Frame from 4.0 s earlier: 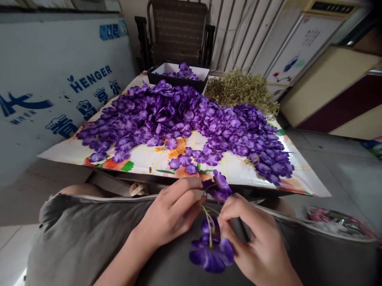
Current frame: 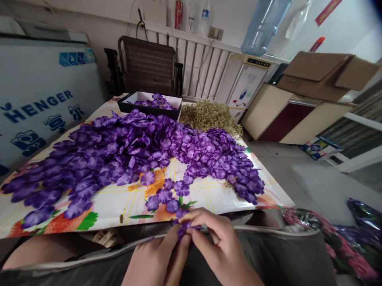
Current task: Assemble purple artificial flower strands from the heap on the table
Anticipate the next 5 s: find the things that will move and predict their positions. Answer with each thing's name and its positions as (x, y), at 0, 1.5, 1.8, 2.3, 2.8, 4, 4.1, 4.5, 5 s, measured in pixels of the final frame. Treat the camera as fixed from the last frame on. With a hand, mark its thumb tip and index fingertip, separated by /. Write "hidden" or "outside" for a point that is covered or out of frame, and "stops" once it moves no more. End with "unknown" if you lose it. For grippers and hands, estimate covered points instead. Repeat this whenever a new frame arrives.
purple artificial flower sprig: (184, 230) (181, 283) outside (180, 283) (181, 281) (174, 267) (175, 268) (169, 273) (164, 278)
left hand: (187, 235)/(191, 239) (192, 234)/(195, 252) (199, 240)/(200, 253) (195, 235)/(196, 256) (194, 234)/(196, 253) (181, 226)/(186, 232) (182, 226)/(186, 233) (179, 226)/(170, 248) (175, 226)/(164, 252)
right hand: (191, 227)/(187, 233) (196, 228)/(204, 238) (197, 229)/(206, 238) (199, 228)/(201, 235) (200, 232)/(202, 240) (172, 177)/(173, 170) (171, 176)/(173, 170) (174, 173)/(175, 168) (171, 168)/(171, 166)

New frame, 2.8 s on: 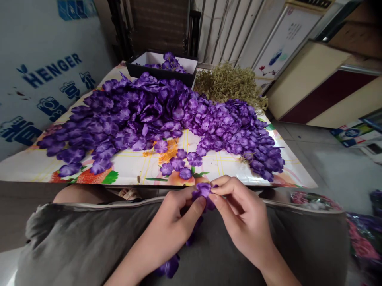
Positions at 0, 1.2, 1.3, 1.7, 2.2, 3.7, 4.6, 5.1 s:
purple artificial flower sprig: (192, 232) (185, 220) (185, 221) (180, 225) (176, 228) (188, 195) (195, 201) (187, 252)
left hand: (207, 196)/(207, 212) (193, 189)/(197, 195) (193, 189)/(197, 196) (191, 188)/(182, 205) (187, 187)/(176, 207) (192, 199)/(192, 215) (190, 209)/(204, 194) (200, 218)/(197, 232)
right hand: (213, 195)/(215, 202) (183, 147)/(184, 141) (182, 146)/(183, 140) (184, 144)/(185, 138) (182, 136)/(182, 135) (198, 203)/(202, 214) (203, 192)/(208, 196) (212, 223)/(213, 232)

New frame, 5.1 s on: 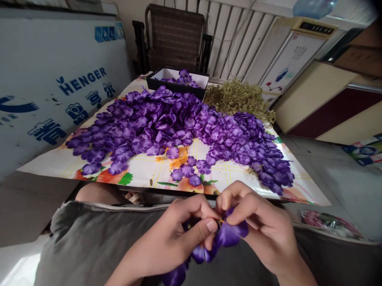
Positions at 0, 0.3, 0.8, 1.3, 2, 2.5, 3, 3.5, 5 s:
purple artificial flower sprig: (206, 248) (210, 248) (219, 236) (209, 233) (189, 215) (195, 212) (190, 209) (192, 210) (212, 186)
left hand: (217, 219)/(214, 232) (218, 220)/(215, 234) (217, 225)/(215, 236) (214, 202)/(212, 219) (199, 176)/(202, 192) (203, 182)/(206, 189) (186, 172)/(187, 179) (186, 171)/(188, 180) (202, 208)/(220, 211)
right hand: (229, 223)/(232, 230) (229, 225)/(233, 236) (227, 221)/(228, 233) (227, 209)/(228, 192) (206, 213)/(201, 194) (220, 188)/(216, 184) (216, 205)/(206, 205) (203, 201)/(197, 199) (210, 208)/(208, 216)

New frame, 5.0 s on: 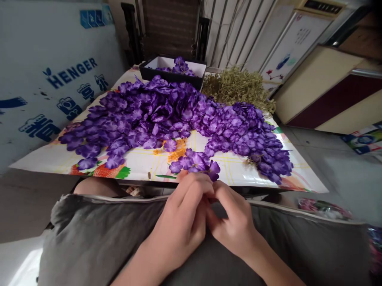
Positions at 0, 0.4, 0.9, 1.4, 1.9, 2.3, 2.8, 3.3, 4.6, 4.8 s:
purple artificial flower sprig: (209, 176) (203, 202) (207, 197) (201, 198) (157, 162) (165, 168) (163, 173) (198, 210) (195, 207) (198, 209)
purple fabric blossom: (202, 159) (202, 159) (202, 159) (202, 159) (206, 155) (220, 159) (242, 166) (216, 171) (206, 172) hidden
purple fabric blossom: (170, 145) (170, 145) (170, 145) (170, 145) (170, 145) (168, 145) (170, 135) (208, 177) (204, 181) hidden
left hand: (198, 199)/(217, 200) (200, 191)/(215, 189) (200, 181)/(210, 185) (195, 179)/(203, 181) (158, 148)/(157, 147) (167, 149)/(163, 145) (170, 140)/(160, 156) (202, 190)/(208, 194) (205, 183)/(202, 198) (204, 186)/(199, 199)
right hand: (207, 198)/(205, 206) (209, 192)/(207, 197) (212, 153)/(208, 153) (217, 151)/(212, 153) (210, 160)/(210, 153) (217, 165)/(217, 168) (230, 173)/(228, 165) (214, 179)/(215, 181) (214, 173)/(211, 170) (205, 156)/(200, 157)

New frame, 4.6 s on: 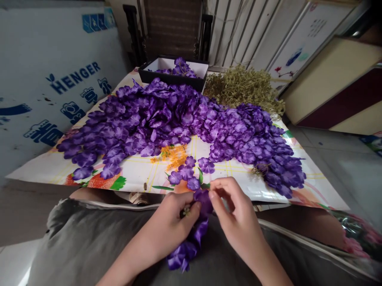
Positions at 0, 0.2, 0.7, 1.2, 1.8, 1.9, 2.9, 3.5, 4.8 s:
purple artificial flower sprig: (191, 234) (195, 235) (184, 243) (182, 244) (180, 244) (180, 244) (185, 235) (190, 237) (209, 242)
left hand: (203, 203)/(199, 222) (203, 205)/(196, 223) (197, 212)/(191, 228) (196, 211)/(190, 229) (194, 211)/(187, 229) (194, 211)/(184, 228) (195, 200)/(190, 219) (199, 206)/(197, 223) (200, 228)/(211, 238)
right hand: (214, 191)/(210, 188) (205, 167)/(199, 168) (180, 158)/(181, 153) (183, 154)/(185, 151) (182, 155)/(183, 151) (181, 152)/(182, 150) (206, 204)/(207, 209) (207, 204)/(209, 216) (221, 228)/(221, 245)

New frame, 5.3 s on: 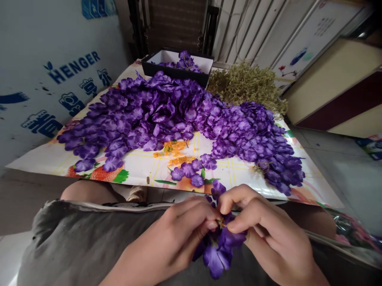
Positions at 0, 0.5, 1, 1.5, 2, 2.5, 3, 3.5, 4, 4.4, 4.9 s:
purple artificial flower sprig: (217, 236) (218, 247) (222, 219) (218, 212) (203, 207) (206, 224) (207, 219) (208, 206) (211, 214) (209, 219) (211, 214)
left hand: (208, 222)/(217, 235) (206, 229)/(219, 244) (206, 214)/(225, 197) (202, 204)/(208, 195) (183, 181)/(205, 204) (196, 191)/(206, 182) (192, 202)/(212, 199) (198, 197)/(206, 196) (197, 203)/(211, 210) (197, 196)/(198, 206) (200, 201)/(206, 204)
right hand: (232, 223)/(235, 237) (226, 225)/(234, 244) (234, 194)/(239, 200) (231, 189)/(233, 194) (222, 188)/(227, 196) (218, 199)/(220, 203) (215, 198)/(210, 200) (215, 184)/(216, 189) (219, 181)/(222, 189) (228, 186)/(228, 191) (222, 182)/(222, 185)

